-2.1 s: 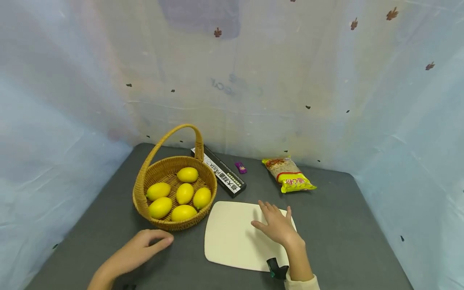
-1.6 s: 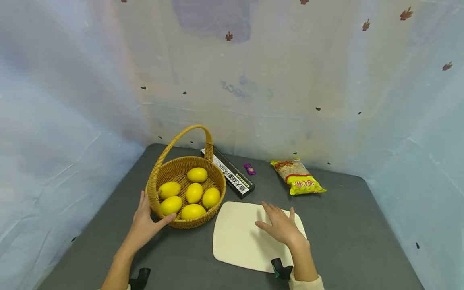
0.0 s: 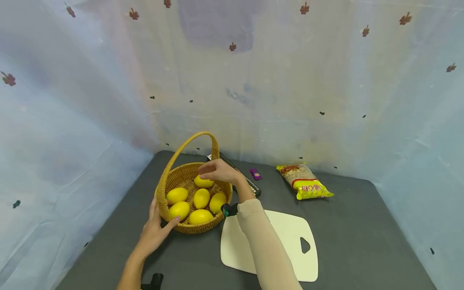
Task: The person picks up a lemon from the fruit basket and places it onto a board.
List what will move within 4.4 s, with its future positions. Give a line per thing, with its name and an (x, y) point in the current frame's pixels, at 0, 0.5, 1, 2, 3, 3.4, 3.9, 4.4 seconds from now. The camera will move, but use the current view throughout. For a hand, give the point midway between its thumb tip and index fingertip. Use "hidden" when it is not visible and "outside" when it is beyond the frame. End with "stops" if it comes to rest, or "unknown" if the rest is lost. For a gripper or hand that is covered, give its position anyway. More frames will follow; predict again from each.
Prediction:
yellow lemon: (204, 182) (204, 182) (203, 182) (204, 182) (277, 200) (298, 217) (301, 222) (301, 223)
right hand: (195, 174) (190, 174) (191, 178) (194, 180) (271, 199) (291, 214) (294, 219) (294, 220)

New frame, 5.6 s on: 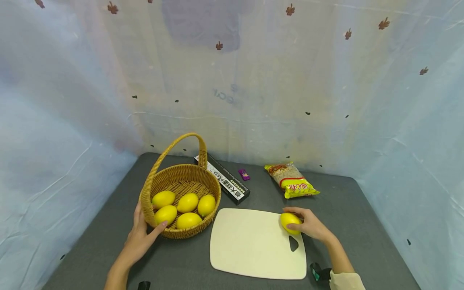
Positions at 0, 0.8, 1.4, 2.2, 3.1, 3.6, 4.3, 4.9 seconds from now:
right hand: (282, 218) (283, 208) (260, 193) (227, 184) (193, 184) (177, 191) (175, 197) (174, 202)

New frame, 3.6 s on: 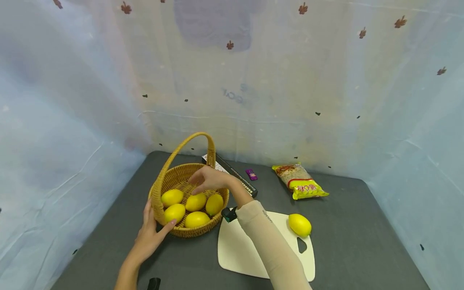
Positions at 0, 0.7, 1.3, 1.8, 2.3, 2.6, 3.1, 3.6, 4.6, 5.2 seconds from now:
yellow lemon: (196, 201) (196, 201) (195, 204) (195, 204) (195, 203) (195, 202) (197, 190) (219, 177) (272, 210) (274, 223)
right hand: (185, 190) (183, 195) (182, 201) (185, 205) (185, 205) (185, 203) (188, 189) (213, 174) (264, 207) (267, 220)

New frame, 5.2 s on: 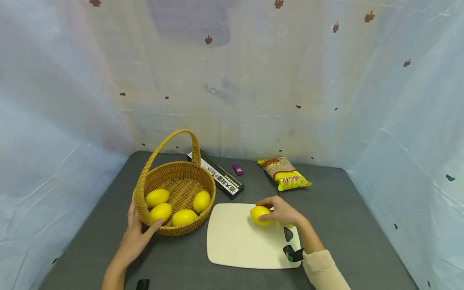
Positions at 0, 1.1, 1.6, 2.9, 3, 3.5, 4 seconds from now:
right hand: (254, 213) (254, 216) (254, 214) (240, 200) (237, 199) (220, 193) (201, 192)

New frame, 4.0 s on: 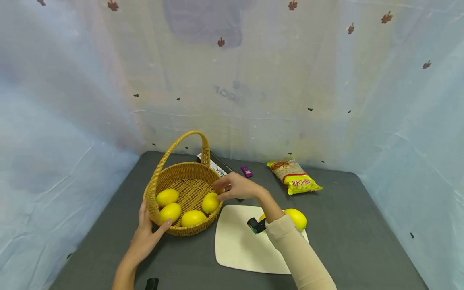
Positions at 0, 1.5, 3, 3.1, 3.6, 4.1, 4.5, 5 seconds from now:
yellow lemon: (210, 203) (210, 203) (209, 204) (209, 204) (209, 205) (209, 201) (213, 198) (217, 196)
right hand: (211, 194) (191, 202) (198, 209) (198, 209) (196, 210) (197, 203) (201, 199) (207, 195)

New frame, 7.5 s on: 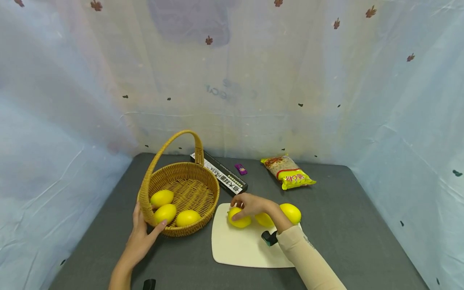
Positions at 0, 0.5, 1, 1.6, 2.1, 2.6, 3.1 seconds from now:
right hand: (229, 214) (230, 208) (224, 199) (203, 193) (183, 196) (171, 203) (158, 193)

